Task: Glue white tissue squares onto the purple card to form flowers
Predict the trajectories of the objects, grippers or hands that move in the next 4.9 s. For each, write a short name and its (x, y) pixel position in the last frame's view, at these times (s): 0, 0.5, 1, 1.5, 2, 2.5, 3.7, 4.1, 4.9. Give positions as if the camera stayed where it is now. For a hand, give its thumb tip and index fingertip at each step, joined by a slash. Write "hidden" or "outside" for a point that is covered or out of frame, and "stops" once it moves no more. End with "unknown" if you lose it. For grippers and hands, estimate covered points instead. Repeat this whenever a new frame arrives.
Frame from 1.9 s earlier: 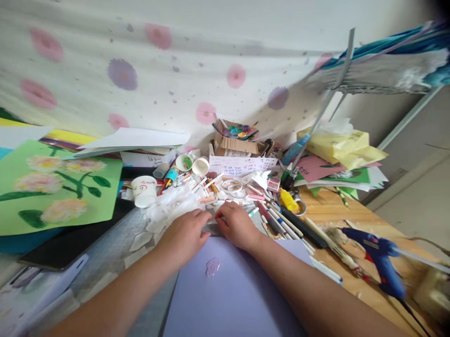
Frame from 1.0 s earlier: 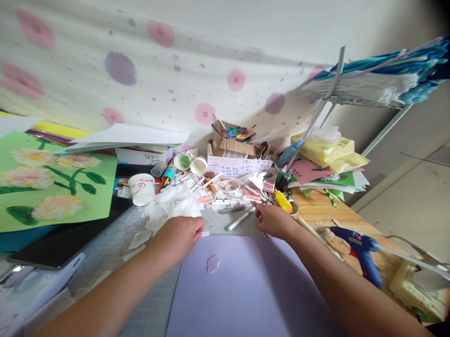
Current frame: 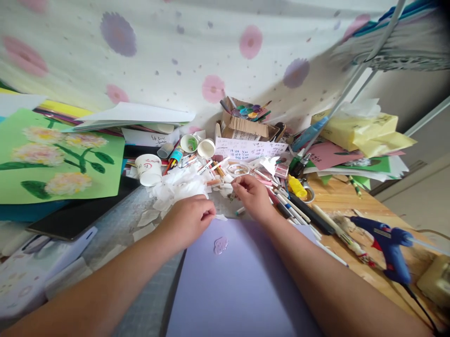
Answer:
flat wooden craft stick with green stains: (233, 192) (226, 207) (223, 217) (223, 219) (231, 198) (226, 200) (220, 223) (222, 220) (224, 218)
white tissue square: (220, 217) (227, 224) (228, 235) (228, 237) stops
white tissue square: hidden hidden hidden hidden hidden hidden (207, 226) (205, 231) (215, 239)
left hand: (208, 215)/(212, 222) (213, 223)/(216, 230) (217, 229)/(217, 233) (214, 232)/(217, 236) (194, 201)/(196, 198) (192, 203)/(194, 209) (195, 225)/(200, 229) (195, 234)/(200, 234) (208, 238)/(211, 243)
right hand: (233, 185)/(235, 190) (222, 194)/(229, 202) (217, 205)/(224, 211) (213, 212)/(224, 215) (233, 183)/(239, 195) (232, 184)/(236, 195) (216, 210)/(223, 217) (219, 205)/(226, 213) (221, 202)/(229, 211)

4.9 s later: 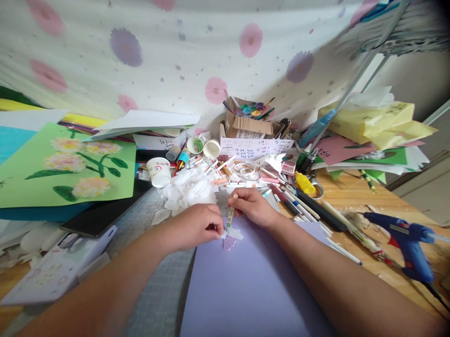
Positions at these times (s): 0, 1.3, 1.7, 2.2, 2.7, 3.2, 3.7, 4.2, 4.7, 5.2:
flat wooden craft stick with green stains: (231, 215) (229, 220) (234, 215) (233, 211) (232, 210) (226, 220) (228, 216) (233, 204) (225, 222) (227, 221)
white tissue square: hidden hidden hidden hidden hidden (198, 218) (218, 242) (218, 227) (223, 241) (223, 241)
left hand: (216, 235)/(220, 239) (220, 230)/(222, 235) (221, 228)/(222, 232) (197, 206)/(199, 202) (197, 201)/(197, 208) (197, 210)/(198, 215) (210, 236)/(212, 244) (205, 232)/(208, 238) (214, 241)/(215, 247) (213, 237)/(215, 246)
right hand: (227, 200)/(236, 208) (223, 206)/(233, 214) (230, 197)/(235, 207) (231, 195)/(237, 203) (230, 195)/(235, 204) (221, 206)/(228, 214) (225, 203)/(233, 210) (235, 190)/(238, 200) (219, 211)/(226, 220) (222, 208)/(230, 216)

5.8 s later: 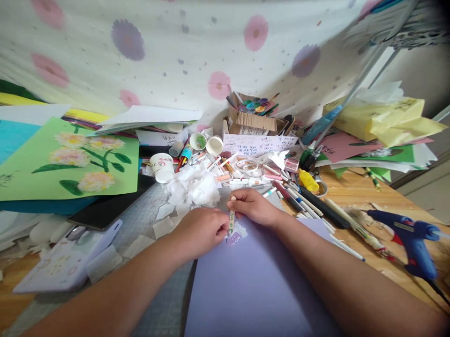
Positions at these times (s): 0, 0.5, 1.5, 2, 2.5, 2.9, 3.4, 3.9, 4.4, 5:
flat wooden craft stick with green stains: (231, 220) (228, 222) (229, 218) (231, 210) (229, 219) (231, 222) (233, 210) (224, 227) (229, 219) (226, 219)
white tissue square: hidden hidden (207, 211) (226, 232) (229, 235) (226, 239) (227, 236) hidden hidden hidden
white tissue square: hidden hidden hidden hidden hidden hidden hidden hidden (219, 221) (231, 233)
left hand: (221, 230)/(222, 236) (203, 201)/(206, 204) (205, 206)/(205, 211) (214, 236)/(217, 244) (219, 234)/(220, 242) (219, 232)/(219, 238) (207, 209)/(207, 213) (202, 207)/(201, 206) (208, 219)/(211, 224) (217, 236)/(220, 245)
right hand: (226, 204)/(235, 211) (223, 206)/(230, 215) (225, 203)/(233, 211) (230, 195)/(238, 205) (225, 207)/(230, 215) (224, 208)/(232, 216) (230, 196)/(237, 206) (218, 214)/(228, 221) (225, 204)/(233, 211) (221, 208)/(229, 215)

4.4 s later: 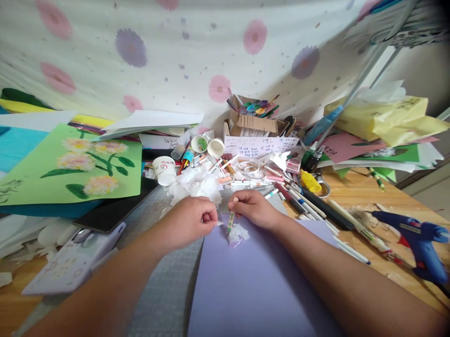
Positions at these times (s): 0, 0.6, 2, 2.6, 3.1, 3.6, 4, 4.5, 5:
flat wooden craft stick with green stains: (231, 221) (228, 221) (229, 236) (230, 223) (231, 220) (229, 230) (229, 225) (230, 222) (231, 220)
white tissue square: (220, 224) (233, 235) (234, 239) hidden hidden hidden hidden hidden hidden
white tissue square: hidden hidden hidden hidden hidden hidden (203, 192) (234, 239) (233, 237)
left hand: (210, 222)/(213, 227) (219, 239)/(222, 248) (200, 215)/(204, 211) (202, 204)/(205, 199) (206, 206)/(204, 197) (203, 198)/(204, 201) (201, 193)/(201, 197) (218, 239)/(221, 248) (222, 245)/(226, 256)
right hand: (226, 207)/(235, 213) (222, 210)/(231, 217) (223, 222)/(230, 228) (226, 206)/(233, 214) (230, 203)/(235, 210) (224, 216)/(231, 222) (224, 210)/(232, 219) (226, 209)/(233, 216) (228, 205)/(235, 214)

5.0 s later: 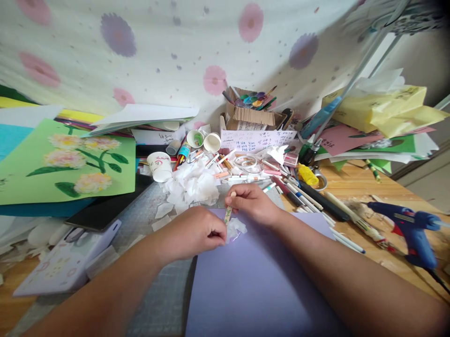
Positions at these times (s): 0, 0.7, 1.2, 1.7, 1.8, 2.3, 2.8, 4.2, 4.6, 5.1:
flat wooden craft stick with green stains: (228, 214) (229, 225) (238, 215) (227, 221) (230, 215) (232, 208) (233, 210) (231, 206) (229, 187) (219, 188)
left hand: (219, 240)/(223, 251) (214, 238)/(216, 246) (215, 239)/(216, 245) (193, 197)/(194, 196) (197, 200)/(198, 195) (197, 198)/(204, 197) (197, 191)/(197, 195) (187, 185)/(189, 185) (213, 189)/(207, 205) (205, 185)/(200, 204)
right hand: (225, 200)/(232, 208) (224, 209)/(232, 216) (228, 203)/(235, 211) (222, 203)/(230, 211) (225, 198)/(232, 207) (229, 191)/(238, 200) (230, 194)/(236, 201) (233, 188)/(236, 196) (243, 174)/(242, 181) (231, 187)/(229, 185)

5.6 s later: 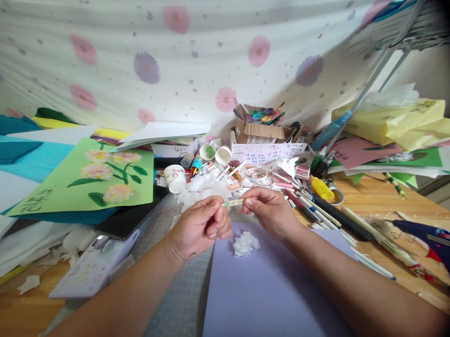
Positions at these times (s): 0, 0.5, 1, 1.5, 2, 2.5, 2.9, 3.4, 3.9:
left hand: (223, 201)/(216, 220) (218, 195)/(217, 214) (217, 194)/(217, 212) (218, 195)/(217, 218) (211, 190)/(214, 214) (211, 192)/(215, 214) (216, 195)/(220, 219) (213, 193)/(216, 216) (213, 193)/(216, 214)
right hand: (245, 201)/(243, 202) (243, 201)/(241, 203) (242, 200)/(241, 203) (242, 201)/(241, 204) (244, 205)/(239, 205) (240, 215)/(235, 215) (244, 210)/(240, 210) (243, 213)/(238, 214) (242, 216)/(236, 218)

